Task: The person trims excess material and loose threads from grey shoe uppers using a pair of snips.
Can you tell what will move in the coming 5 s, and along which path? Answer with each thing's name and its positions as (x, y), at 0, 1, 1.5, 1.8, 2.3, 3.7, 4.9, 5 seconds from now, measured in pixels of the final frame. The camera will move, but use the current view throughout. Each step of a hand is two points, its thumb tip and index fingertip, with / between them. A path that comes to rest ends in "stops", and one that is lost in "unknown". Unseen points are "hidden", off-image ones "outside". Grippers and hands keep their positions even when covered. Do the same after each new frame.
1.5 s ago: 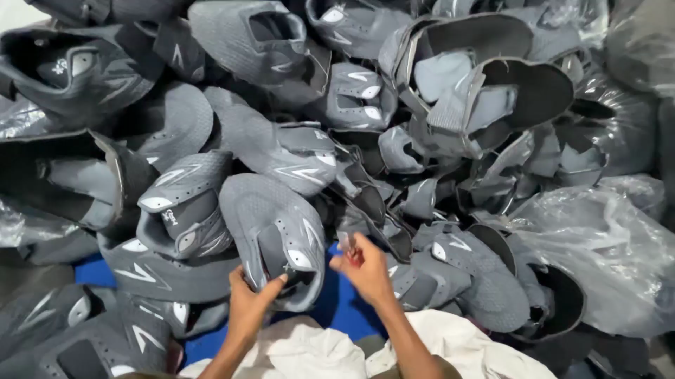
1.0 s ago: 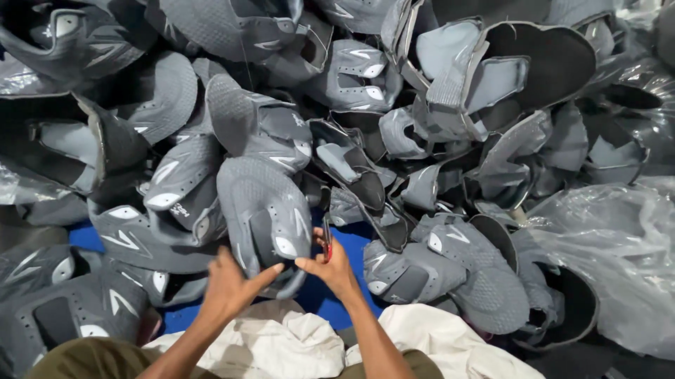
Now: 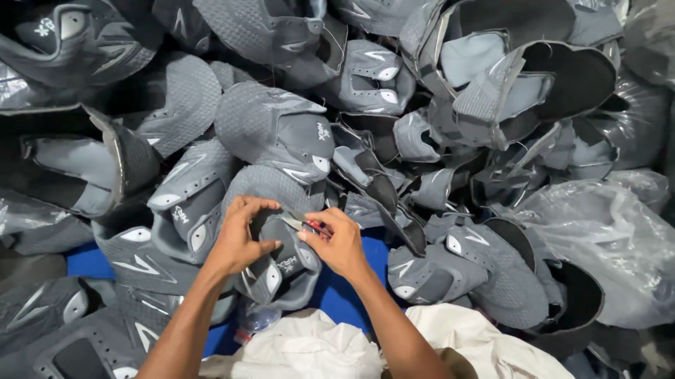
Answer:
red-handled snips: (308, 226) (305, 222) (289, 223) (296, 222) (353, 206) (327, 251) (320, 257) (319, 258)
grey shoe upper: (274, 234) (272, 229) (272, 230) (268, 232) (285, 238) (295, 246) stops
left hand: (279, 246)/(275, 207) (259, 233)/(253, 217) (258, 227)/(250, 220) (248, 212)/(243, 208) (255, 246)/(267, 229) (299, 262)/(308, 238) (290, 241)/(295, 236) (292, 240)/(298, 236)
right hand: (301, 235)/(307, 217) (298, 235)/(299, 217) (286, 238)/(289, 215) (293, 233)/(294, 220) (333, 218)/(332, 197) (326, 260)/(330, 241) (321, 267)/(324, 251) (318, 268)/(321, 251)

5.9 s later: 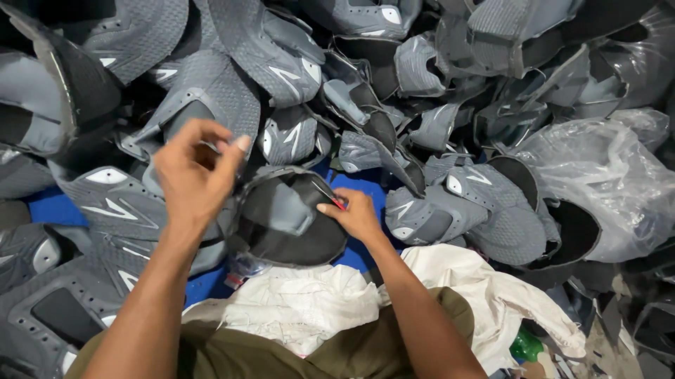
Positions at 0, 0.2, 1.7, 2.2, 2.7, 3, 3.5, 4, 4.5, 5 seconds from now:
red-handled snips: (331, 197) (374, 202) (334, 260) (350, 253) (356, 262) (335, 232) (294, 200) (315, 190) (333, 197) (339, 217)
grey shoe upper: (287, 218) (311, 216) (292, 227) (302, 224) (302, 229) (298, 228) (290, 231) (302, 229) (312, 227) (318, 227)
left hand: (235, 137)/(215, 133) (247, 148)/(234, 152) (225, 145)/(230, 154) (264, 197)/(251, 191) (271, 183)/(271, 182) (265, 177)/(265, 182) (270, 176)/(264, 179) (279, 191)/(276, 184) (275, 190)/(273, 191) (325, 217)/(316, 179)
right hand: (324, 206)/(333, 194) (357, 208)/(358, 206) (321, 274)/(333, 274) (334, 264)/(344, 266) (341, 267)/(349, 264) (326, 238)/(333, 218) (286, 203)/(304, 196) (311, 201)/(321, 189) (318, 203)/(323, 192) (351, 207)/(332, 209)

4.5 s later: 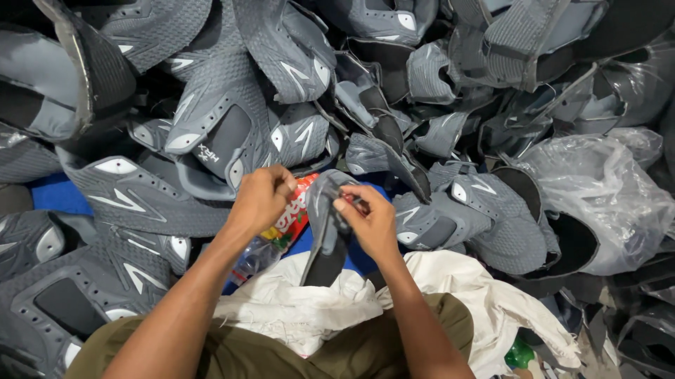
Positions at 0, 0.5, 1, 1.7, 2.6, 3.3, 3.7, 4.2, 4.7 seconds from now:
red-handled snips: (352, 199) (355, 218) (347, 226) (352, 215) (358, 232) (341, 240) (356, 222) (366, 213) (413, 208)
grey shoe upper: (329, 227) (334, 227) (329, 231) (332, 227) (338, 222) (335, 225) (335, 226) (340, 222) (367, 215)
left hand: (294, 187)/(291, 187) (343, 219)/(337, 179) (330, 201)/(328, 198) (326, 195)/(322, 201) (335, 203)/(332, 195) (334, 202)/(330, 203) (333, 202)/(329, 203) (326, 190)/(321, 190) (296, 164)/(293, 171)
right hand: (338, 204)/(343, 193) (367, 210)/(347, 210) (361, 213)/(340, 214) (348, 222)/(353, 208) (359, 225)/(361, 222) (346, 234)/(340, 227) (349, 228)/(362, 214) (356, 219)/(363, 207) (388, 216)/(391, 215)

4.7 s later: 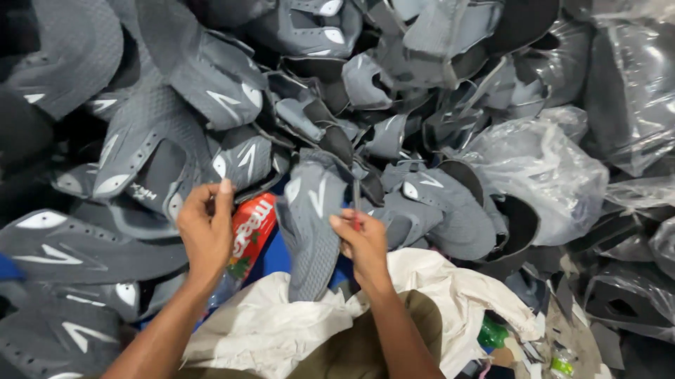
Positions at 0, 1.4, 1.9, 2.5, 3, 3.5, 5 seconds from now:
red-handled snips: (356, 208) (323, 215) (314, 202) (323, 200) (396, 162) (359, 174) (361, 191)
grey shoe upper: (313, 223) (237, 201) (239, 202) (241, 202) (301, 177) (277, 188) (301, 178)
left hand: (228, 186)/(228, 194) (243, 217)/(226, 192) (252, 221)/(238, 198) (252, 220)/(238, 201) (182, 193)/(186, 188) (245, 225)/(251, 189) (220, 207)/(232, 212)
right hand: (333, 220)/(337, 219) (315, 225)/(319, 210) (290, 205)/(313, 212) (320, 194)/(318, 210) (369, 174)/(376, 152) (342, 174)/(348, 178) (336, 189)/(344, 189)

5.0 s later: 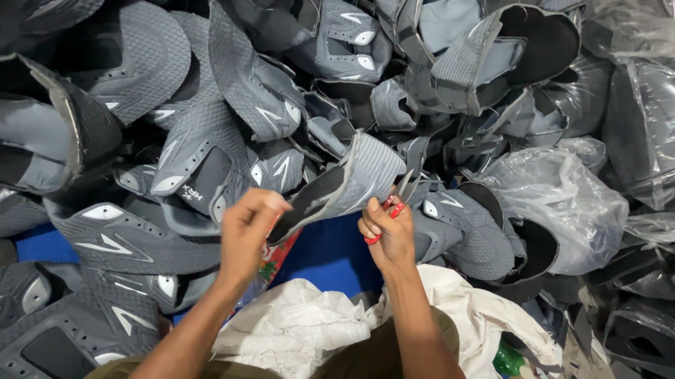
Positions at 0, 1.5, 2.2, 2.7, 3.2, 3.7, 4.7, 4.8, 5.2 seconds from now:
red-handled snips: (394, 202) (321, 238) (302, 221) (318, 208) (373, 230) (388, 236) (383, 249) (396, 237) (395, 230)
grey shoe upper: (343, 187) (313, 200) (316, 197) (317, 203) (323, 237) (318, 252) (308, 201) (312, 198) (322, 210)
left hand: (274, 206)/(282, 212) (281, 198)/(276, 201) (282, 203)/(275, 207) (279, 205)/(275, 208) (288, 215)/(289, 211) (300, 223)/(300, 198) (279, 208)/(285, 178) (281, 212)/(285, 180) (271, 213)/(271, 204)
right hand: (372, 200)/(379, 200) (310, 246)/(324, 221) (294, 221)/(318, 224) (313, 217)/(327, 212) (361, 233)/(367, 217) (367, 235)/(376, 214) (371, 256)/(375, 237) (375, 237)/(379, 216) (369, 233)/(378, 229)

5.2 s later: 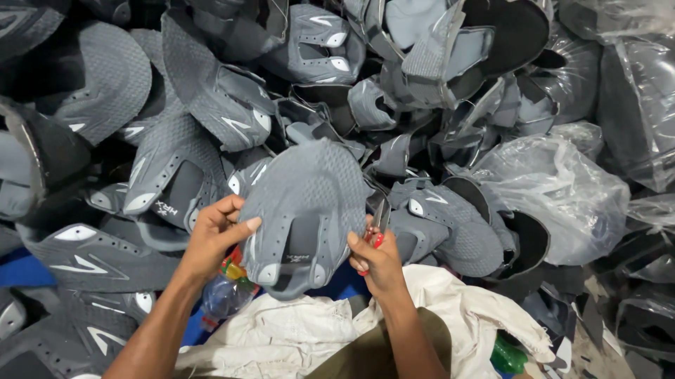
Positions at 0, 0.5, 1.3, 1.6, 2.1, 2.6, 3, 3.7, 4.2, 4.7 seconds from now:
red-handled snips: (378, 230) (369, 218) (346, 255) (365, 264) (355, 255) (345, 254) (339, 259) (287, 204) (201, 125) (184, 149)
grey shoe upper: (304, 216) (291, 221) (292, 225) (288, 266) hidden hidden hidden hidden hidden hidden
grey shoe upper: (216, 89) (216, 89) (216, 89) (216, 89) (216, 89) (208, 98) (185, 127) (152, 188) (166, 182) (167, 186)
left hand: (253, 223)/(254, 214) (251, 213)/(261, 198) (241, 208)/(262, 205) (253, 244)/(257, 230) outside (197, 93)/(148, 81) (172, 135)/(161, 120) (112, 205)/(66, 205) (185, 183)/(143, 147) (185, 191)/(152, 147)
right hand: (352, 235)/(361, 230) (351, 219)/(346, 217) (347, 231)/(339, 240) (355, 271)/(347, 263) (339, 258)/(334, 259) (331, 259)/(336, 265) (330, 262)/(330, 262) (271, 214)/(278, 208) (182, 139)/(218, 128) (175, 161)/(206, 146)

